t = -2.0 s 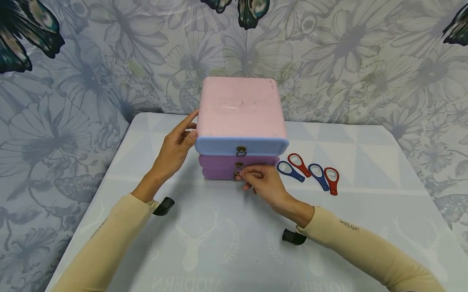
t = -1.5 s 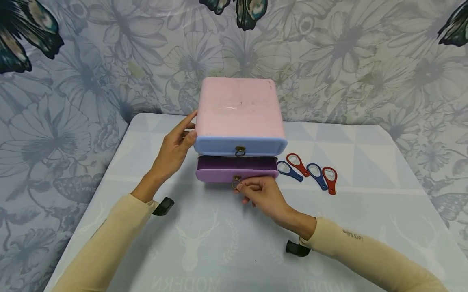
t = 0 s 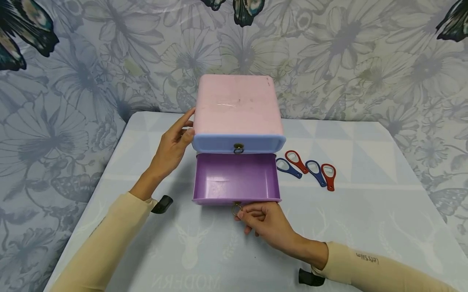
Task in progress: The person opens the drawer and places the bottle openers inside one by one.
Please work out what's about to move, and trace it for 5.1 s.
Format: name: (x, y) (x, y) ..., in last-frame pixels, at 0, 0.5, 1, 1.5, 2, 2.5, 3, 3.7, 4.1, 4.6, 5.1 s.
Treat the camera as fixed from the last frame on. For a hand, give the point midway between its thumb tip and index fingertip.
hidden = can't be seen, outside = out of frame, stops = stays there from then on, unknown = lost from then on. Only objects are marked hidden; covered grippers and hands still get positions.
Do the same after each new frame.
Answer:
right hand: (237, 218) (238, 231) (237, 235) (246, 244) (266, 239) (281, 214) (291, 183) (293, 172) (293, 174) (292, 178) (298, 173)

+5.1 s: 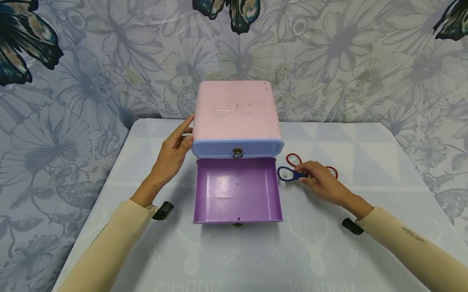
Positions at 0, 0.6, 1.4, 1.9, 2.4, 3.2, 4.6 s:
blue bottle opener: (290, 174) (294, 170) (252, 187) (231, 190) (224, 191) (218, 193) (219, 193)
right hand: (298, 176) (302, 172) (262, 188) (240, 190) (231, 191) (224, 191) (275, 178)

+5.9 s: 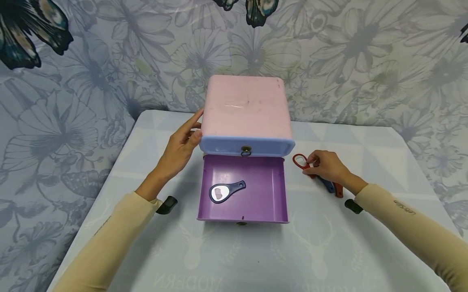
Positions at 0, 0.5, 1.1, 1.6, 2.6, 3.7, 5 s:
red bottle opener: (303, 163) (299, 165) (298, 165) (303, 162) (306, 164) (264, 192) (254, 194)
right hand: (306, 168) (304, 170) (304, 170) (308, 168) (313, 170) (272, 198) (260, 195)

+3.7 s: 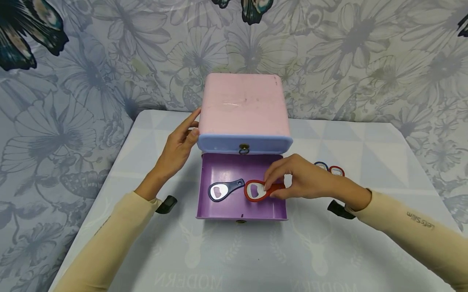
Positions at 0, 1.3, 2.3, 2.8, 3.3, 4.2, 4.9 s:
red bottle opener: (262, 190) (252, 192) (253, 188) stops
right hand: (270, 195) (258, 193) (258, 244) (249, 267) (243, 244) (239, 232) (238, 223)

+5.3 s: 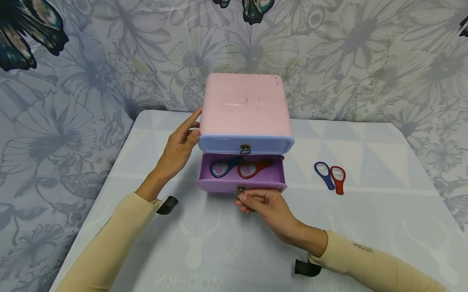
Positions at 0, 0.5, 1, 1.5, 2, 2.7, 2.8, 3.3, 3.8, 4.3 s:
purple plastic drawer: (243, 177) (242, 166) (242, 162) stops
purple plastic drawer: hidden hidden (236, 173) (236, 173) (236, 173) (238, 173) (239, 173) (239, 175) (240, 182) (241, 191)
left hand: (199, 118) (199, 117) (199, 118) (198, 117) (202, 123) (207, 134) stops
right hand: (238, 199) (240, 180) (242, 172) (242, 173) (247, 182) (242, 182) (241, 183) (238, 189) (238, 205) (239, 224)

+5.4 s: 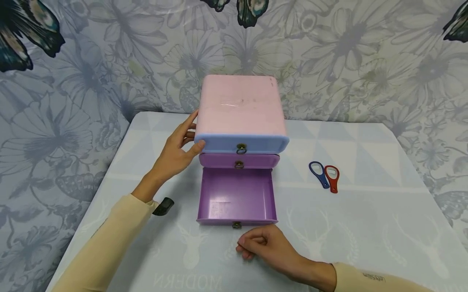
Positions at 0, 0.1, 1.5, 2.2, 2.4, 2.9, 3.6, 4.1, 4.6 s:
red bottle opener: (332, 178) (332, 178) (332, 178) (332, 173) (332, 173) (335, 172) (335, 171) (333, 171) (320, 167)
right hand: (238, 245) (240, 245) (309, 176) (332, 180) (334, 181) (340, 180) (338, 180) (337, 177) (325, 176)

